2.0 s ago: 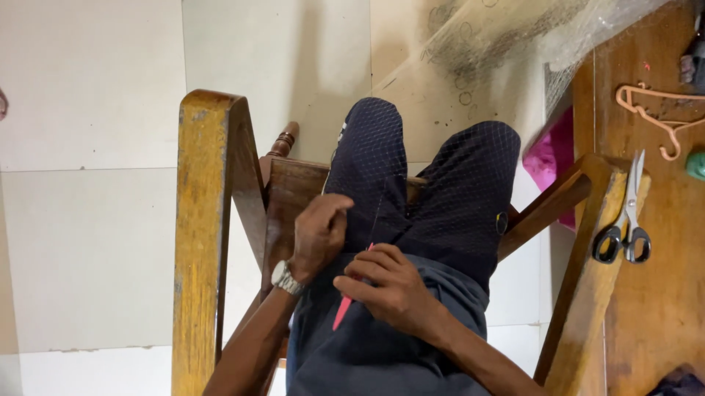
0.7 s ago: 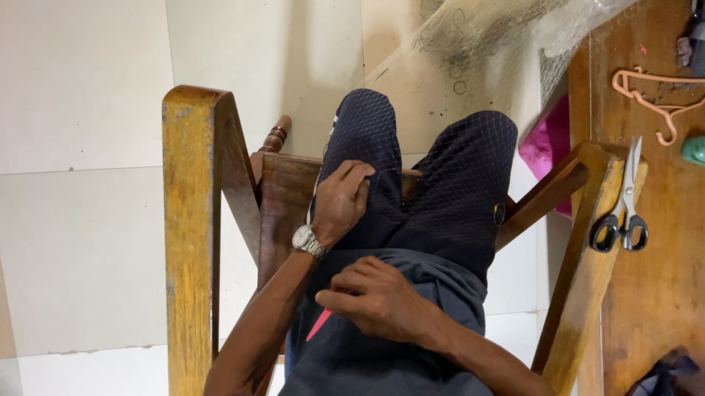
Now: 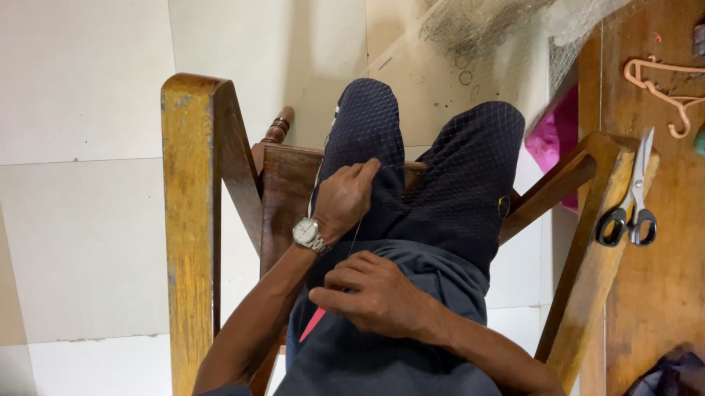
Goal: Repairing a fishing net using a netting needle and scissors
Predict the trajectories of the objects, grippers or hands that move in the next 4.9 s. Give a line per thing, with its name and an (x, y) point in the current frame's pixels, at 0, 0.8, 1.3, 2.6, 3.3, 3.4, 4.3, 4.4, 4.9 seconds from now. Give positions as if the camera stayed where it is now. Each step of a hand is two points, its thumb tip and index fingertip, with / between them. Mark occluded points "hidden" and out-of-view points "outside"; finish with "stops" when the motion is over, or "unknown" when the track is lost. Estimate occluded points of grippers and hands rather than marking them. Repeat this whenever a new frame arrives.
pink netting needle: (324, 306) (321, 303) (324, 302) (294, 311) (290, 314) (288, 316) (399, 91) (410, 122) (416, 199)
translucent fishing net: (452, 99) (460, 95) (463, 98) (455, 99) (455, 99) (455, 99) (461, 70) (455, 87) (460, 96)
left hand: (364, 176)/(378, 165) (369, 171)/(374, 159) (375, 169)/(380, 165) (374, 172)/(375, 172) (370, 172)/(370, 181) (369, 175)/(371, 182) (370, 174)/(371, 176) (370, 172)/(370, 174) (378, 194)/(379, 194)
right hand: (334, 290)/(315, 296) (321, 292)/(314, 293) (326, 291)/(317, 291) (301, 291)/(289, 297) (299, 293)/(285, 299) (296, 295)/(282, 301) (416, 93)/(400, 79) (428, 128)/(417, 121) (417, 206)/(417, 199)

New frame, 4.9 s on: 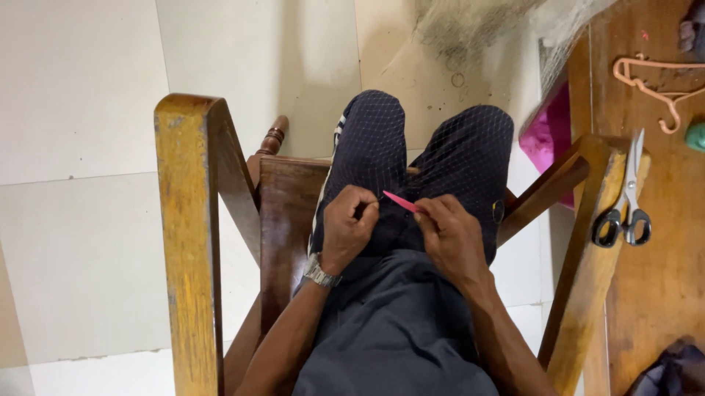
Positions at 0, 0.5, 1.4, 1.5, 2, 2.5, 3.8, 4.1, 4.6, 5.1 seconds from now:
pink netting needle: (413, 207) (396, 209) (377, 193) (371, 185) (356, 141) (390, 176) (390, 187) (377, 203) (345, 189) (367, 182)
left hand: (375, 203)/(376, 203) (375, 201)/(376, 204) (378, 200)/(375, 205) (377, 198)/(371, 208) (372, 197)/(375, 200) (370, 193)/(370, 198) (375, 195)/(374, 201) (380, 195)/(375, 200) (361, 199)/(358, 203) (363, 199)/(361, 201)
right hand: (414, 214)/(414, 207) (401, 214)/(398, 207) (367, 178)/(372, 183) (364, 172)/(374, 179) (360, 137)/(353, 138) (399, 154)/(410, 171) (391, 186)/(406, 186) (374, 208)/(352, 205) (349, 192)/(335, 193) (347, 193)/(335, 175)

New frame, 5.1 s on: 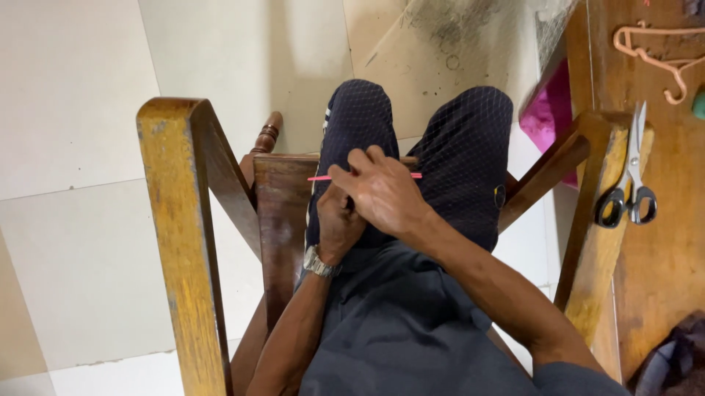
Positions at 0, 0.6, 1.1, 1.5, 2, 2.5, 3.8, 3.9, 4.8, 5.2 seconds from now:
pink netting needle: (363, 177) (338, 139) (260, 347) (260, 367) (262, 346) (263, 304) (386, 183) (384, 181) (340, 273) (514, 251)
translucent fishing net: (447, 90) (443, 90) (447, 91) (441, 92) (443, 92) (438, 91) (436, 90) (437, 88) (428, 86) (428, 90)
left hand: (361, 194)/(359, 196) (366, 189)/(365, 191) (363, 195)/(365, 199) (363, 195)/(366, 199) (357, 199)/(361, 194) (361, 194)/(363, 202) (354, 169)/(359, 177) (353, 169)/(359, 175) (360, 174)/(364, 190) (363, 184)/(364, 189)
right hand: (343, 189)/(330, 172) (338, 158)/(323, 145) (271, 323)/(241, 336) (263, 355)/(240, 355) (270, 340)/(248, 330) (249, 299)/(251, 305) (398, 186)/(400, 179) (394, 182)/(394, 176) (347, 273)/(343, 269) (539, 266)/(516, 258)

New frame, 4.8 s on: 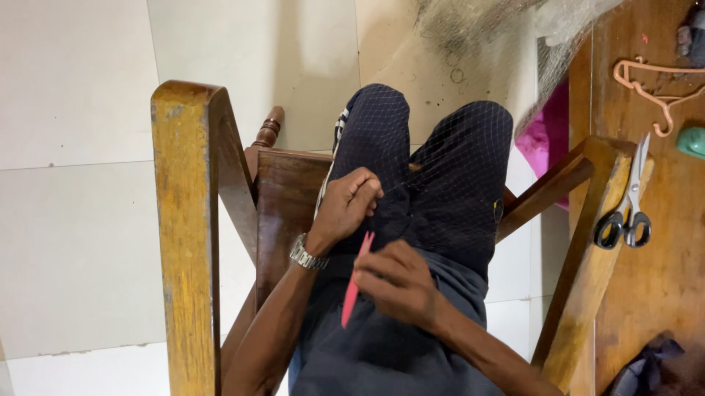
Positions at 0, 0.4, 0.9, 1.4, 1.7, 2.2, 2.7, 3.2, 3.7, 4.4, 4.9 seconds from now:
pink netting needle: (355, 280) (534, 272) (583, 171) (566, 168) (551, 169) (525, 168) (413, 215) (341, 220) (274, 168) (305, 163) (344, 144)
black-handled scissors: (630, 194) (630, 194) (630, 194) (630, 194) (630, 194) (630, 194) (630, 194) (631, 197) (623, 206) (628, 235) (461, 240)
translucent fishing net: (453, 102) (452, 106) (461, 107) (475, 108) (472, 108) (463, 106) (507, 97) (546, 100) (500, 104) (481, 120) (477, 118)
left hand: (375, 181)/(378, 198) (378, 192)/(379, 197) (378, 191)/(383, 193) (381, 202)/(389, 198) (392, 215)/(393, 215) (391, 231)/(390, 228) (407, 226)/(406, 199) (339, 203)/(365, 188) (297, 156)/(316, 156) (331, 157)/(344, 155) (361, 141)/(361, 134)
right hand: (362, 281)/(357, 277) (557, 288)/(535, 279) (595, 165)/(592, 171) (575, 161)/(568, 165) (559, 161)/(551, 163) (532, 164)/(533, 158) (426, 224)/(420, 217) (689, 250)/(678, 238) (631, 242)/(649, 222) (628, 264)/(640, 239) (475, 281)/(453, 247)

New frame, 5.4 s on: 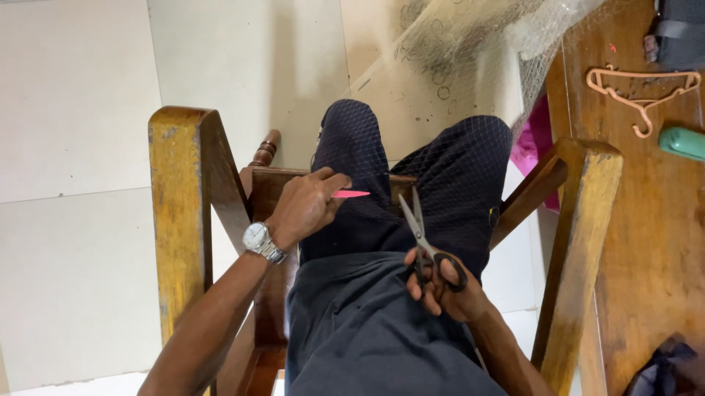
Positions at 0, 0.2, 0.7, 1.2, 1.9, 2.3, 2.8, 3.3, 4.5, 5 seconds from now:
pink netting needle: (336, 195) (351, 216) (358, 248) (348, 258) (348, 256) (351, 256) (345, 256) stops
black-handled scissors: (423, 242) (438, 237) (434, 245) (416, 252) (406, 251) (404, 239) (410, 234) (415, 231) (413, 217) (408, 215)
translucent fishing net: (437, 120) (442, 119) (447, 120) (439, 119) (429, 122) (424, 122) stops
left hand: (346, 195)/(346, 189) (363, 218)/(365, 203) (357, 237)/(361, 239) (357, 250)/(347, 253) (356, 247)/(345, 252) (353, 250)/(349, 252) stops
right hand: (445, 261)/(406, 256) (454, 257)/(421, 246) (440, 267)/(422, 252) (420, 272)/(402, 265) (413, 262)/(390, 260) (418, 249)/(385, 255) (434, 240)/(395, 248) (409, 264)/(404, 245) (420, 246)/(421, 221) (411, 240)/(419, 221)

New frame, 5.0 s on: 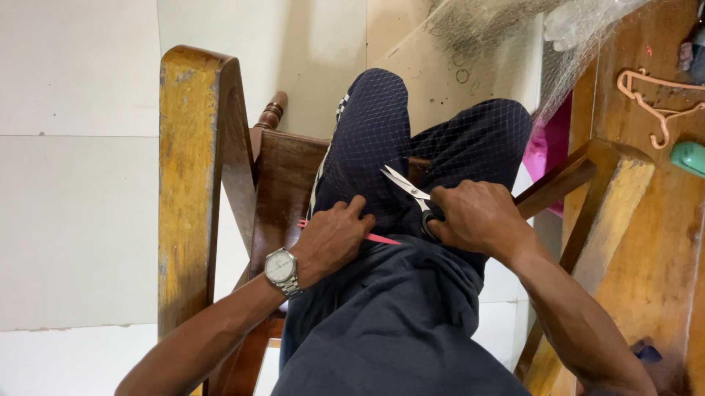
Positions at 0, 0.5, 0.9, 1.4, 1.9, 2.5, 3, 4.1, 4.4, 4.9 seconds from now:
black-handled scissors: (422, 198) (422, 195) (422, 197) (423, 196) (438, 202) (449, 225) (432, 220) (417, 212) stops
translucent fishing net: (457, 103) (458, 103) (459, 102) (459, 102) (463, 102) (475, 101) (473, 99) stops
right hand: (430, 225)/(438, 206) (430, 222)/(438, 203) (429, 221)/(437, 203) (432, 220)/(438, 200) (453, 230)/(456, 211) (454, 251)/(443, 250) (438, 234)/(432, 245) (421, 227)/(411, 232) stops

